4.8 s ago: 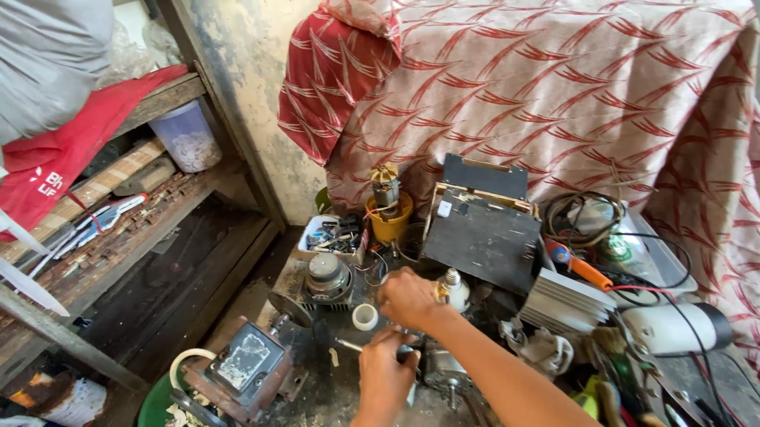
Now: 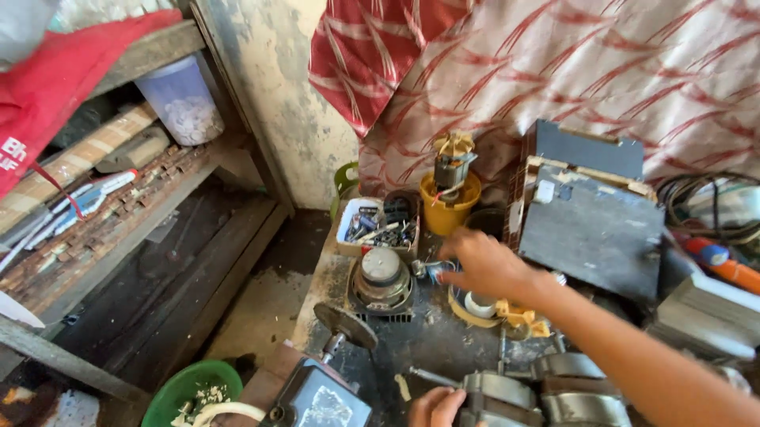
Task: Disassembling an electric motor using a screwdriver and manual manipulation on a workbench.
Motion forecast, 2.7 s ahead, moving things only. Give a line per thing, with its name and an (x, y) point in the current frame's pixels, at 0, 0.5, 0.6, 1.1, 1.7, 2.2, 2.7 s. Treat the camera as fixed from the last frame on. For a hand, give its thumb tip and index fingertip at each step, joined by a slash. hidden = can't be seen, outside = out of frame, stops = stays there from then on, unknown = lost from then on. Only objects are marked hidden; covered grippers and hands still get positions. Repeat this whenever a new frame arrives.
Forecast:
small blue component with wires: (439, 272) (447, 272) (449, 272) (456, 272) (461, 264) (464, 271) (459, 314)
left hand: (480, 408)/(460, 388) (468, 262)/(451, 218) (460, 253)/(438, 217) (444, 272)/(439, 268) (451, 281)/(446, 274) (456, 295)/(451, 282) (581, 383)/(536, 366)
right hand: (438, 279)/(442, 261) (501, 363)/(492, 323) (504, 362)/(502, 328) (503, 359)/(509, 338) (499, 358)/(505, 338) (505, 361)/(505, 333) outside

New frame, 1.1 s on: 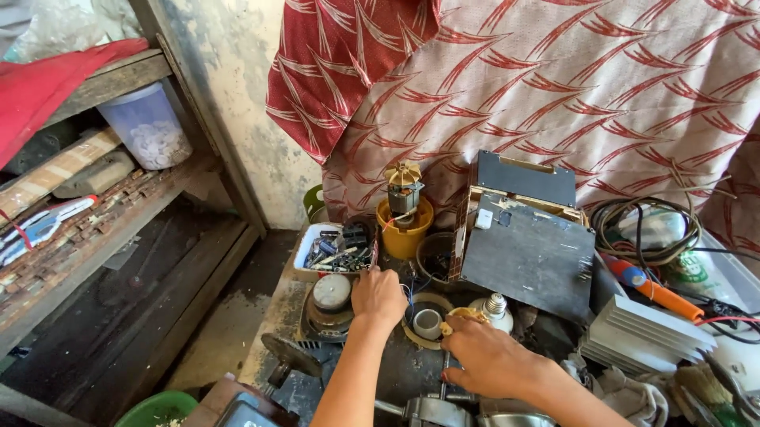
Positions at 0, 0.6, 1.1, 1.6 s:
small blue component with wires: (406, 293) (410, 286) (411, 293) (396, 336)
left hand: (396, 293)/(392, 290) (401, 303)/(398, 295) (406, 316)/(401, 303) (501, 399)/(468, 384)
right hand: (444, 378)/(453, 356) (441, 377)/(449, 356) (446, 379)/(449, 351) outside/(737, 410)

